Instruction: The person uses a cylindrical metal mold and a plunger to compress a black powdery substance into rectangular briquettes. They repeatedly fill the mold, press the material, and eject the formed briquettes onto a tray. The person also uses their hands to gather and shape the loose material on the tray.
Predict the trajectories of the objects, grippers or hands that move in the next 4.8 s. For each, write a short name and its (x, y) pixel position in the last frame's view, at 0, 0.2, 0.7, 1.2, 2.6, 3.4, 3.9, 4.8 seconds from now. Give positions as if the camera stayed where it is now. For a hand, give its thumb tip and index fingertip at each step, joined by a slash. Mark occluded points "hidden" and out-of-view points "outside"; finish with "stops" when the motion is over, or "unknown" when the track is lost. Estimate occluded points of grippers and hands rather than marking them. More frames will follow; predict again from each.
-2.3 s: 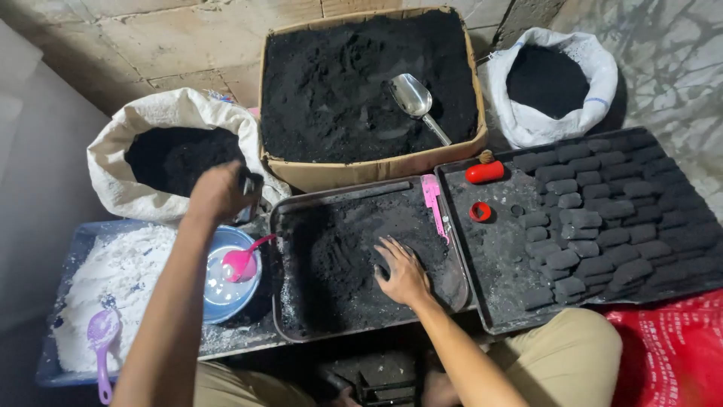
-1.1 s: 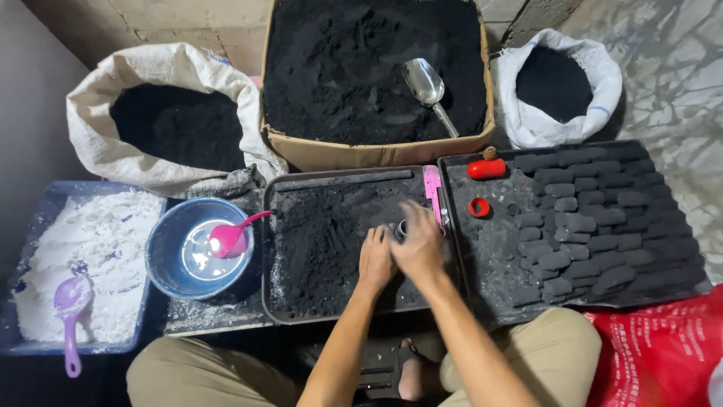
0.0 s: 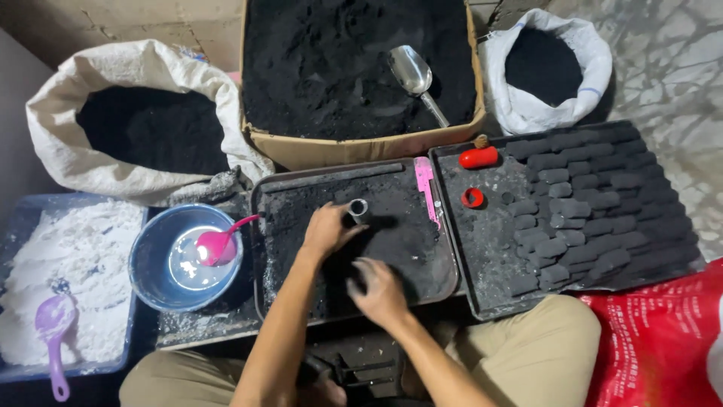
cylindrical metal mold: (357, 213) (352, 215) (380, 214) (376, 227) stops
left hand: (364, 228)/(354, 214) (359, 230)/(348, 221) (344, 240)/(332, 214) (316, 248)/(307, 233) (384, 232)/(379, 204) (314, 254)/(308, 233) (369, 234)/(369, 205) (339, 250)/(315, 212)
right hand: (349, 282)/(353, 263) (333, 294)/(337, 259) (374, 228)/(385, 226) (369, 237)/(380, 228) (367, 235)/(378, 220) (369, 238)/(379, 227) stops

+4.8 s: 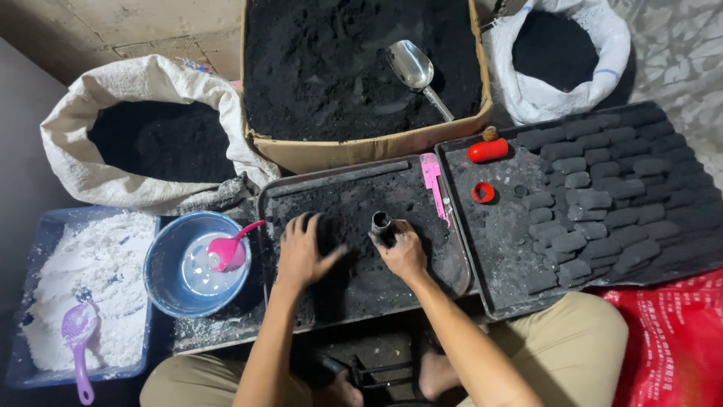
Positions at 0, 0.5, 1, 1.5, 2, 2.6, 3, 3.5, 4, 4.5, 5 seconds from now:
long dark gray plunger rod: (341, 177) (341, 177) (341, 177) (341, 177) (341, 177) (341, 177) (341, 177) (350, 179) (406, 101) (394, 147) (383, 191)
left hand: (345, 252)/(320, 214) (330, 250)/(321, 230) (360, 232)/(353, 212) (386, 233)/(380, 196) (383, 236)/(378, 214) stops
right hand: (374, 236)/(384, 229) (373, 238)/(386, 229) (376, 239)/(387, 227) (374, 241)/(383, 225) (386, 244)/(382, 227) (386, 188)/(383, 167) (371, 188)/(365, 167) (343, 184)/(338, 175) (392, 102)/(386, 135) (384, 120)/(378, 144) (372, 158)/(381, 189)

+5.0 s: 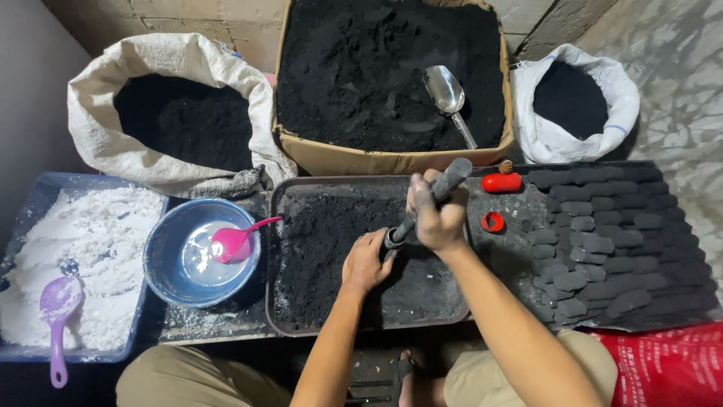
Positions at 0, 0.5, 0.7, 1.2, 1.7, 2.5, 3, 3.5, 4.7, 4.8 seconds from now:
long dark gray plunger rod: (424, 207) (420, 210) (417, 213) (445, 210) (432, 207) (441, 212) (422, 219) (417, 213) (433, 205) (432, 205)
right hand: (417, 173)/(419, 205) (407, 185)/(411, 217) (397, 192)/(401, 225) (434, 167)/(439, 212) (411, 180)/(418, 215) (415, 182)/(422, 223) (399, 195)/(410, 230) (392, 191)/(403, 223) (423, 170)/(426, 207) (418, 170)/(419, 209)

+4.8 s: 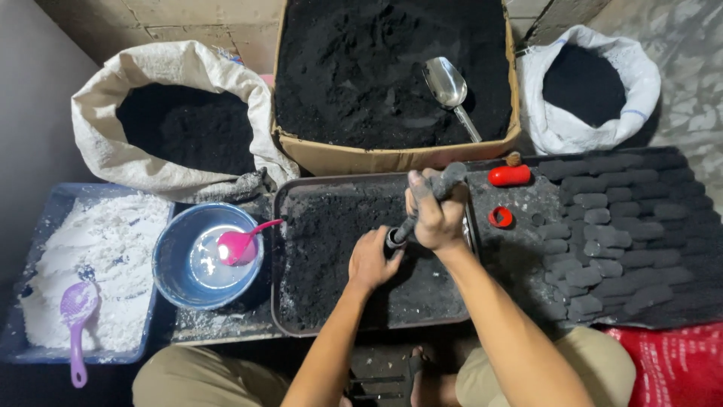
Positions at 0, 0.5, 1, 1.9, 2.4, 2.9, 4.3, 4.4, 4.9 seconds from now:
long dark gray plunger rod: (425, 207) (413, 219) (428, 217) (426, 213) (423, 214) (423, 215) (431, 219) stops
left hand: (402, 254)/(393, 236) (407, 241)/(399, 246) (409, 237)/(405, 241) (413, 236)/(407, 241) (410, 245)/(398, 247) (409, 243)/(400, 247) (413, 239)/(402, 246) (411, 242)/(400, 247) (409, 243)/(399, 245)
right hand: (412, 171)/(414, 210) (395, 194)/(396, 215) (408, 180)/(415, 224) (410, 173)/(419, 215) (408, 178)/(411, 219) (405, 178)/(412, 219) (441, 162)/(434, 192) (444, 166)/(430, 200) (464, 157)/(440, 202)

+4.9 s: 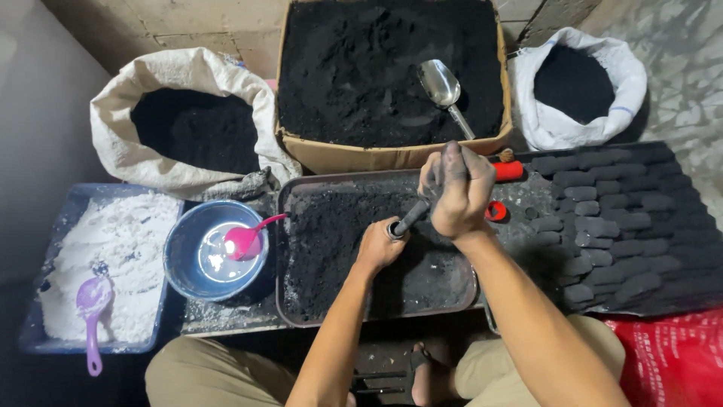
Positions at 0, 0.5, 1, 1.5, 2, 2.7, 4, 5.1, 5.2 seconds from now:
long dark gray plunger rod: (426, 200) (422, 197) (418, 202) (414, 203) (411, 198) (424, 194) (399, 196) (421, 197) (419, 201)
right hand: (452, 145)/(432, 188) (440, 143)/(427, 186) (439, 146)/(429, 189) (433, 152)/(427, 197) (416, 149)/(421, 191) (449, 133)/(442, 181) (396, 147)/(398, 189) (444, 142)/(431, 185) (432, 149)/(433, 188)

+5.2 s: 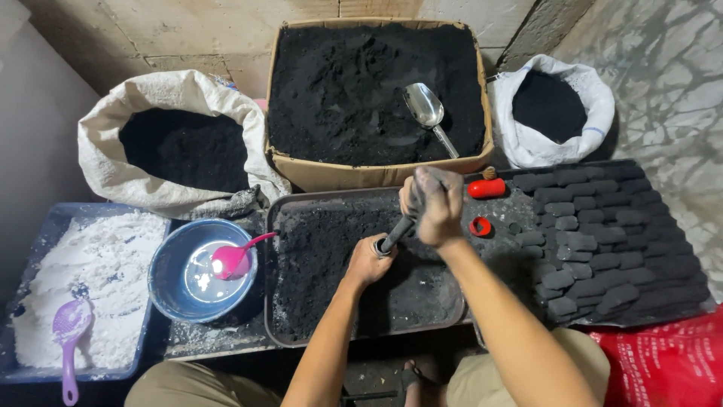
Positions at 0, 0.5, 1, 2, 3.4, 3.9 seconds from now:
long dark gray plunger rod: (407, 219) (405, 223) (413, 219) (411, 221) (401, 212) (392, 221)
right hand: (418, 170)/(420, 207) (407, 184)/(419, 217) (429, 167)/(425, 207) (426, 173)/(425, 216) (412, 158)/(407, 196) (385, 176)/(392, 217)

